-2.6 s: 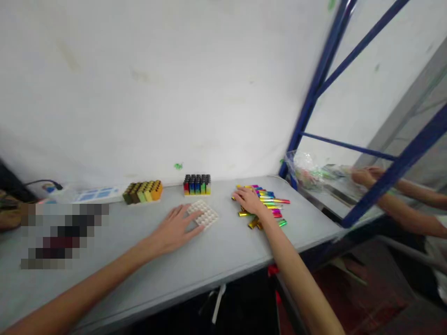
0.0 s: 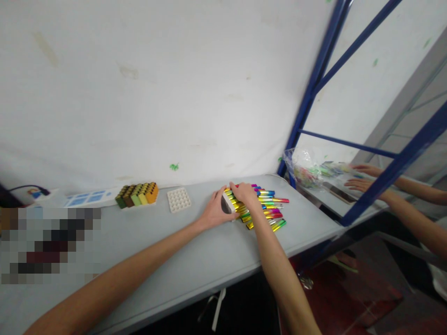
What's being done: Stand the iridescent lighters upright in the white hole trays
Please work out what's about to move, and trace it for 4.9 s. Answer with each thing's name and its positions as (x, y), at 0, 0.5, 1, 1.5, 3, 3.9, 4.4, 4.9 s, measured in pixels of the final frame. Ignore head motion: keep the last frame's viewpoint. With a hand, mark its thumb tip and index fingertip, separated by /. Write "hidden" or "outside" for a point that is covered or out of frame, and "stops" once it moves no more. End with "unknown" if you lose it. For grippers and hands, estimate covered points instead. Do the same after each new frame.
right hand: (230, 183)/(237, 190) (231, 183)/(236, 190) (226, 187)/(228, 191) (227, 190)/(226, 192) (227, 187)/(227, 189) (246, 184)/(243, 183) (230, 186)/(227, 186) (226, 193)/(226, 197)

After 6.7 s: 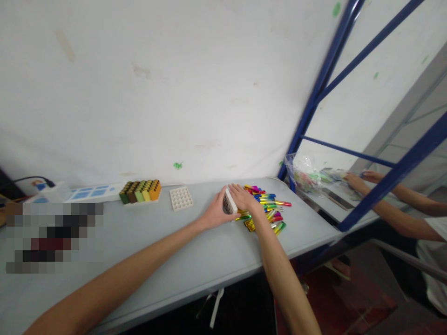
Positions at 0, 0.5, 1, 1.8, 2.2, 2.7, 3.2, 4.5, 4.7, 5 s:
white hole tray: (230, 202) (231, 202) (230, 203) (231, 202) (230, 203) (230, 202) (231, 204) (228, 203) (226, 204) (215, 204)
left hand: (239, 216)/(226, 186) (239, 217)/(227, 186) (239, 216)/(226, 186) (240, 216)/(227, 185) (240, 217)/(229, 186) (239, 216)/(229, 187) (240, 216)/(229, 187) (236, 215)/(230, 187) (234, 215)/(228, 189) (225, 214)/(218, 189)

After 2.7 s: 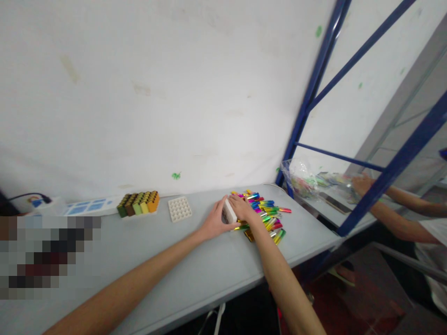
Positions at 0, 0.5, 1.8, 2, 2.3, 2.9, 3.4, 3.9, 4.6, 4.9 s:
white hole tray: (230, 211) (230, 213) (227, 212) (226, 213) (214, 214) (220, 212) (197, 221) (199, 238) (183, 238) (178, 236)
left hand: (239, 225)/(228, 195) (240, 225)/(228, 196) (236, 224)/(229, 196) (234, 224)/(227, 198) (225, 224)/(217, 199) (230, 225)/(224, 198) (209, 234)/(203, 211) (202, 259)/(200, 232) (187, 253)/(188, 228) (182, 250)/(182, 229)
right hand: (230, 205)/(225, 202) (236, 195)/(233, 194) (227, 209)/(223, 202) (227, 204)/(224, 202) (229, 203)/(224, 202) (220, 212)/(216, 203) (223, 204)/(221, 199) (212, 206)/(209, 205) (182, 220)/(177, 219) (188, 220)/(185, 215)

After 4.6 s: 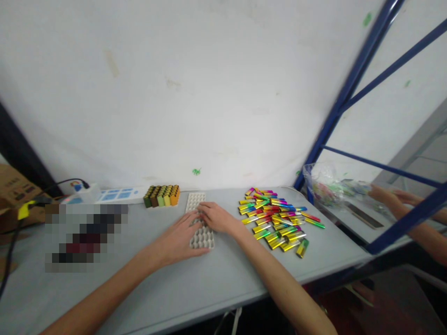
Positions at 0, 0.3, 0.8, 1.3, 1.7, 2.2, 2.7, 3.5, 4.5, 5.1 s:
white hole tray: (196, 202) (196, 202) (196, 202) (199, 204) (199, 206) (198, 210) (185, 229) (191, 226) (195, 217) (201, 213)
white hole tray: (202, 234) (197, 231) (198, 231) (195, 231) (201, 235) (206, 238) (221, 221) (214, 221) (215, 213) (219, 210)
left hand: (206, 249)/(207, 224) (201, 246)/(201, 224) (196, 217)/(197, 213) (194, 214)/(193, 216) (195, 217)/(192, 223) (194, 222)/(190, 229) (206, 228)/(206, 234) (201, 236)/(199, 218) (206, 228)/(205, 211) (211, 223)/(211, 204)
right hand: (201, 216)/(196, 214) (207, 216)/(204, 211) (207, 215)/(205, 214) (206, 214)/(207, 214) (209, 217)/(207, 217) (212, 218)/(207, 217) (209, 214)/(205, 219) (212, 233)/(208, 215) (210, 227)/(208, 207) (215, 223)/(213, 203)

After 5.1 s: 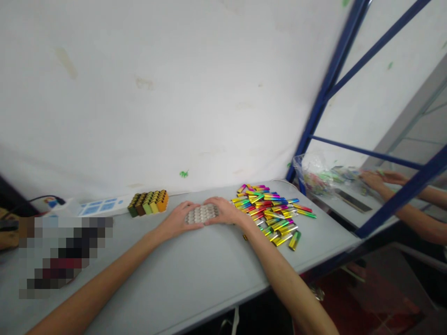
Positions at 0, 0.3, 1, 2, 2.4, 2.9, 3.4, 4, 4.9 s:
white hole tray: (210, 212) (219, 213) stops
green-gold iridescent lighter: hidden (251, 234) (248, 231) (183, 208) (183, 212) (179, 210) (179, 208) stops
silver-gold iridescent lighter: hidden hidden hidden hidden hidden hidden hidden (240, 220) (192, 208)
left hand: (203, 226)/(202, 207) (187, 229)/(184, 203) (185, 232)/(181, 210) (184, 231)/(178, 208) (185, 229)/(178, 207) stops
right hand: (207, 226)/(204, 206) (239, 201)/(237, 197) (246, 236)/(243, 233) (180, 213)/(180, 208) (179, 214)/(181, 209) (179, 211)/(179, 207) (179, 211)/(181, 208) (244, 216)/(240, 218) (190, 209)/(194, 201)

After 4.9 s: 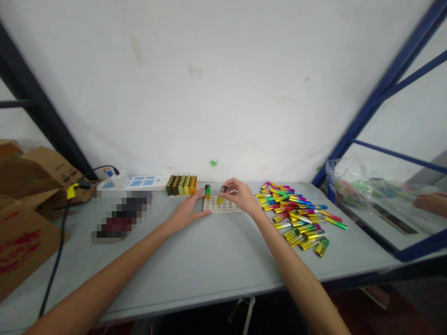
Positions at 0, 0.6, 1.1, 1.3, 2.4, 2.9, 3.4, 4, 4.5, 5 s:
silver-gold iridescent lighter: (222, 195) (210, 195) stops
gold iridescent lighter: hidden hidden hidden hidden (280, 225) (281, 221) (243, 203) (215, 200) (212, 199) (210, 200)
right hand: (220, 195)/(224, 189) (210, 192)/(211, 188) (206, 191)/(214, 191) (205, 191)/(214, 191) (266, 200)/(265, 202) (278, 226)/(273, 222) (244, 204)/(240, 196) (211, 201)/(209, 195) (205, 199)/(211, 196) (201, 195)/(210, 196)

